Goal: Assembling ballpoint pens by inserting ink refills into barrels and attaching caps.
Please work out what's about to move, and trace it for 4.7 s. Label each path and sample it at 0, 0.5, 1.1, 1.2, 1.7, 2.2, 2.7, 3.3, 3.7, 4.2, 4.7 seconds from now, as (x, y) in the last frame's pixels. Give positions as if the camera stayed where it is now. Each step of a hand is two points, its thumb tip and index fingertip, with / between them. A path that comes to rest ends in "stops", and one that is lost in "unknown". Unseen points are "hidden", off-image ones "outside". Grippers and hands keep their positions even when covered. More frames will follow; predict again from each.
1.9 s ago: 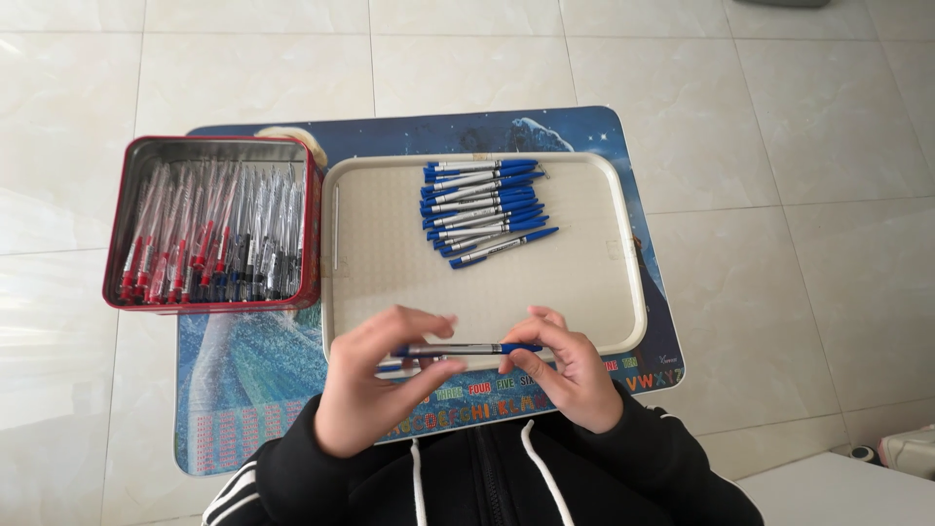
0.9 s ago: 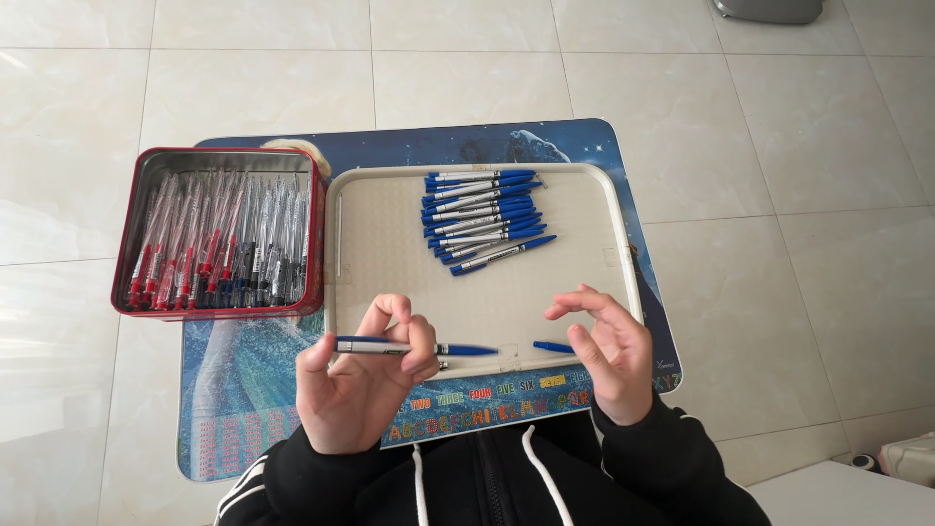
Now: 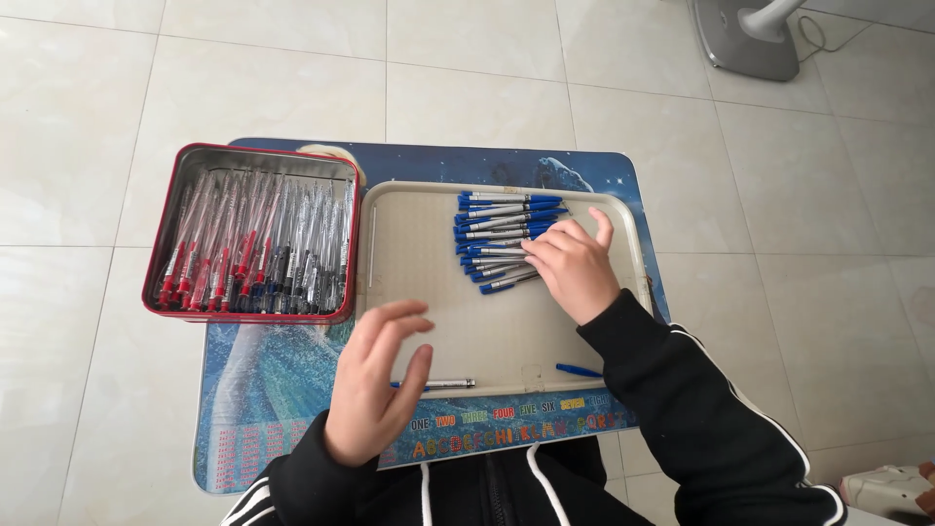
blue pen tip section: (579, 371) (579, 371) (579, 371) (579, 371) (579, 371) (579, 371) (571, 375) (562, 379) (557, 382) (535, 362) (534, 365)
thin white ink refill: (373, 245) (373, 245) (373, 245) (373, 245) (399, 272) (425, 298) (553, 443) (555, 457) (512, 412) (491, 382) (497, 379)
left hand: (424, 345)/(430, 329) (433, 390)/(420, 383) (389, 285)/(383, 270) (385, 286)/(381, 268) (378, 309)/(377, 304) (388, 332)/(402, 335) (451, 445)/(514, 398) (472, 444)/(520, 405) (440, 405)/(491, 380) (419, 392)/(473, 353) (423, 390)/(471, 352)
right hand: (528, 256)/(524, 250) (576, 210)/(576, 210) (572, 211)/(567, 205) (573, 210)/(566, 204) (583, 221)/(582, 213) (585, 343)/(570, 325) (589, 426)/(571, 413) (557, 454)/(545, 426) (568, 387)/(563, 378) (538, 370)/(536, 362) (535, 372)/(533, 365)

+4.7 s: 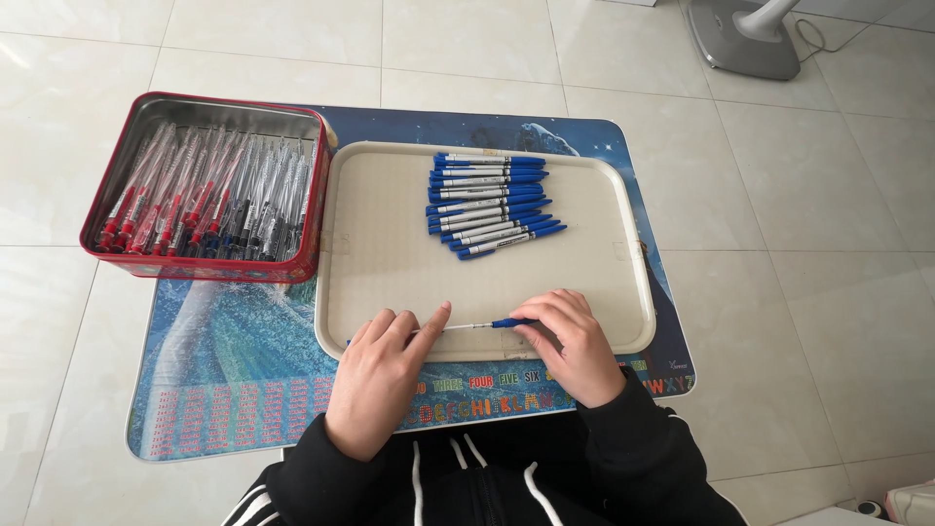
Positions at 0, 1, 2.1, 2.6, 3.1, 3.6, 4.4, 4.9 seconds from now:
blue pen tip section: (514, 321) (519, 317) (514, 326) (497, 336) (490, 345) stops
left hand: (392, 349)/(443, 305) (423, 330)/(422, 338) (415, 333)/(407, 333) (431, 345)/(447, 332) (460, 350)/(464, 343) (453, 349)/(470, 344) stops
right hand: (515, 327)/(513, 319) (520, 324)/(513, 312) (514, 334)/(507, 321) (499, 342)/(493, 331) (484, 351)/(479, 339) (493, 351)/(491, 344) (482, 353)/(482, 342) (480, 364)/(480, 337)

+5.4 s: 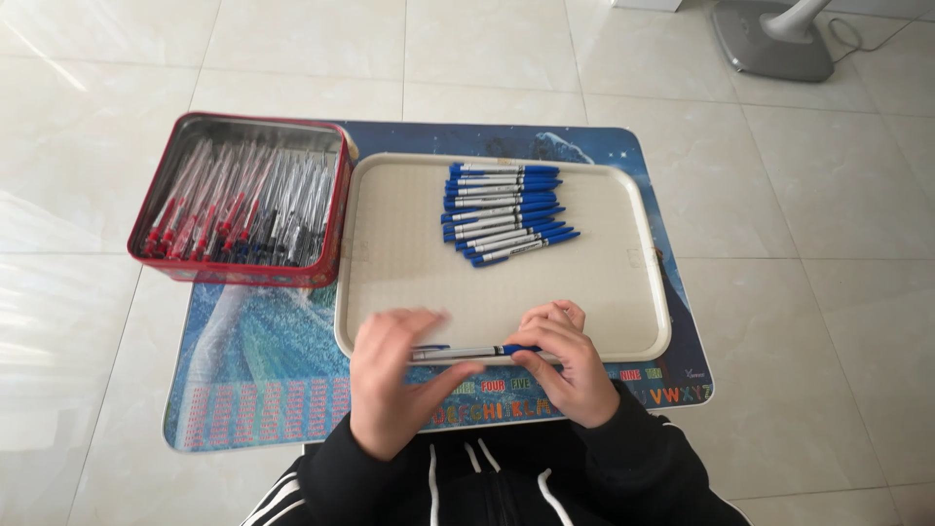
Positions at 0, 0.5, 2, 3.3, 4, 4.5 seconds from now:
white pen barrel with blue clicker: (454, 352) (437, 348) (507, 256) hidden (514, 256) (514, 256)
blue pen tip section: (523, 349) (505, 351) hidden hidden (569, 245) (569, 245)
left hand: (483, 368)/(445, 319) (390, 340)/(460, 341) (407, 355)/(419, 318) (438, 359)/(442, 362) (464, 351)/(471, 335) (472, 352)/(475, 344)
right hand: (512, 357)/(504, 353) (488, 363)/(489, 351) (539, 234)/(528, 227) (300, 195)/(313, 212) (510, 342)/(498, 315) (514, 346)/(510, 327)

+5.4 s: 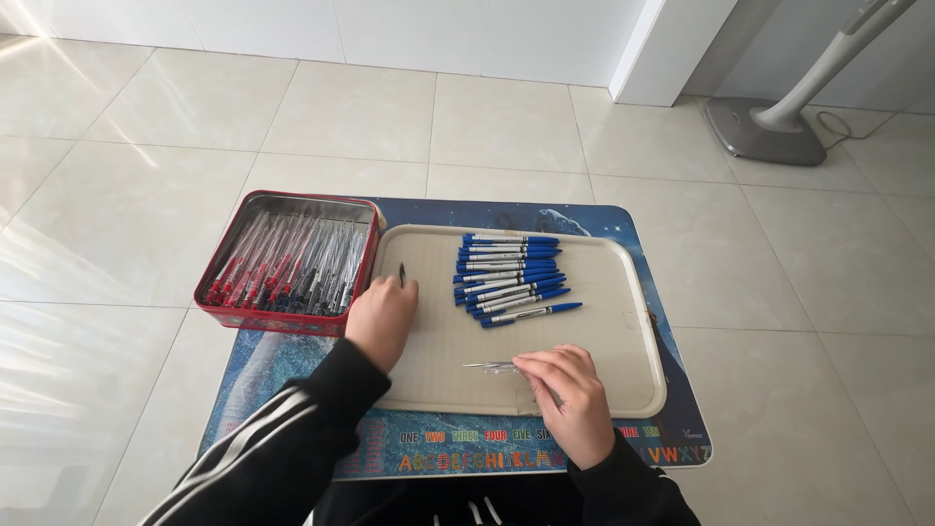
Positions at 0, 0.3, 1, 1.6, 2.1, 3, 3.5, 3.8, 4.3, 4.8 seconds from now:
clear pen barrel: (514, 367) (523, 353) (617, 328) (618, 331) (621, 350) stops
small black pen cap: (402, 275) (390, 248) stops
thin silvery ink refill: (485, 365) (468, 372) (427, 388) (433, 392) (423, 400) stops
clear pen barrel: hidden hidden hidden hidden hidden (319, 220) (490, 376) (491, 382) (509, 364) (513, 362)
small black pen cap: hidden hidden hidden hidden hidden hidden (467, 374) (471, 385) (456, 363) (399, 258)
left hand: (392, 307)/(401, 300) (481, 368)/(485, 341) (399, 391)/(406, 384) (402, 394)/(412, 387) (342, 341)/(348, 333) (309, 244)/(307, 259) (469, 384)/(462, 373) (464, 401)/(465, 387) (437, 370)/(437, 373) (380, 291)/(396, 284)
right hand: (526, 373)/(515, 364) (523, 358)/(510, 364) (627, 336)/(631, 323) (622, 320)/(635, 328) (636, 342)/(651, 331) (521, 371)/(522, 360) (501, 385)/(497, 360) (496, 390)/(495, 372) (514, 374)/(510, 356) (532, 365)/(513, 354)

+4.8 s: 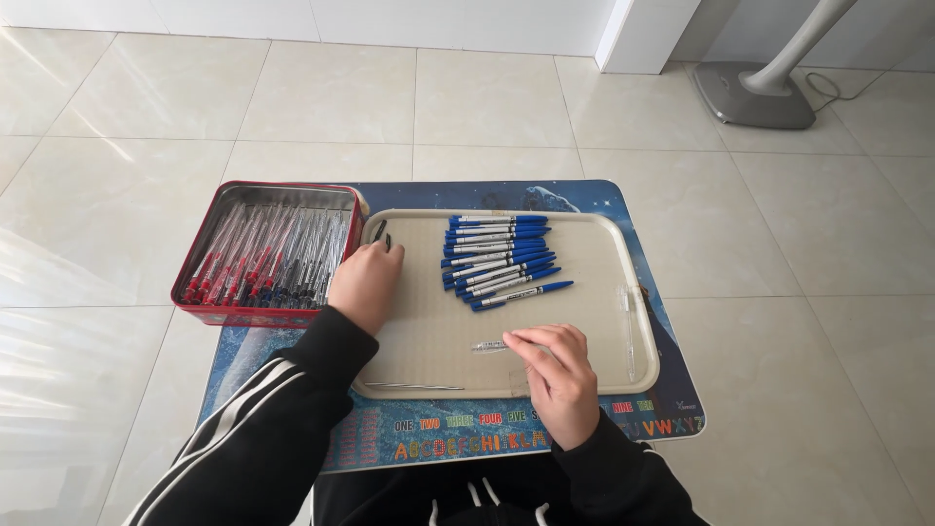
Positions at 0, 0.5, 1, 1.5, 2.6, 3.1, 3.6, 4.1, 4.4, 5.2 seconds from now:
clear pen barrel: (507, 345) (501, 330) (584, 315) (620, 331) stops
thin silvery ink refill: hidden (462, 352) (435, 368) (428, 379) (417, 381) stops
clear pen barrel: hidden hidden hidden hidden hidden (461, 369) (486, 365) (487, 350) (503, 341) (487, 322)
small black pen cap: hidden hidden hidden hidden hidden hidden (465, 364) (448, 349) (415, 308) (392, 243)
left hand: (370, 278)/(386, 270) (463, 364)/(475, 350) (423, 371)/(422, 370) (415, 380)/(424, 371) (317, 268)/(305, 286) (478, 373)/(479, 374) (461, 377)/(462, 362) (432, 349)/(433, 354) (399, 321)/(392, 328) (463, 356)/(470, 361)
right hand: (527, 346)/(507, 336) (477, 335)/(472, 341) (584, 338)/(583, 320) (616, 331)/(617, 337) (504, 344)/(505, 346) (469, 376)/(463, 351) (481, 371)/(487, 351) (499, 357)/(485, 343) (511, 347)/(501, 332) (461, 332)/(456, 338)

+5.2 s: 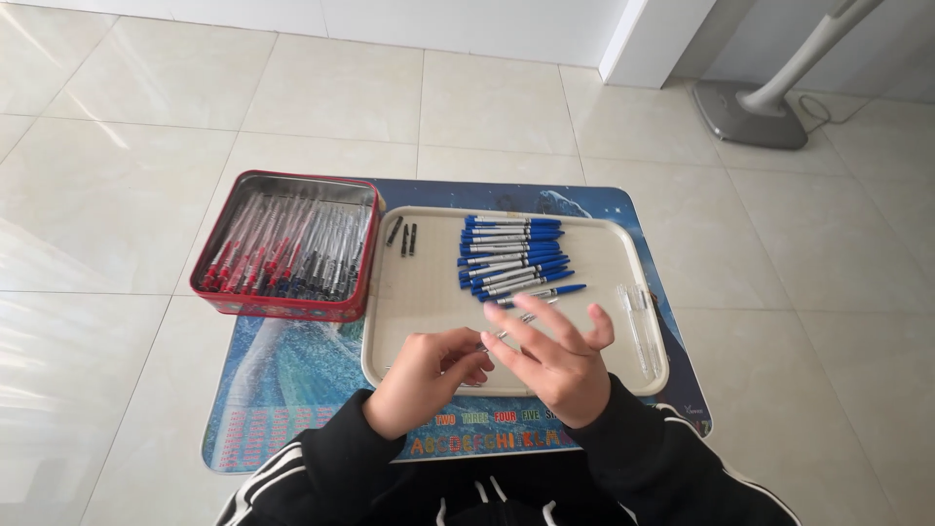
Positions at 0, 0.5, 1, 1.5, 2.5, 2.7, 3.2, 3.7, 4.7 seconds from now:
clear pen barrel: (519, 323) (515, 320) (538, 321) (641, 316) (629, 315) (631, 336) stops
thin silvery ink refill: hidden hidden (490, 355) (455, 337) (428, 379) (428, 379) (428, 379) hidden hidden
clear pen barrel: hidden hidden hidden hidden hidden hidden (357, 281) (513, 346) (513, 347)
left hand: (486, 356)/(493, 361) (474, 355)/(476, 328) (473, 361)/(479, 352) (431, 347)/(444, 342) (356, 320)/(367, 316) (344, 285)/(340, 260) (344, 292)/(349, 291) (473, 359)/(478, 347) (465, 341)/(465, 358)
right hand: (489, 332)/(483, 338) (516, 331)/(513, 282) (544, 321)/(570, 280) (648, 302)/(681, 278) (610, 318)/(619, 302) (550, 331)/(555, 306) (542, 337)/(553, 317) (504, 356)/(515, 331) (502, 353)/(511, 342)

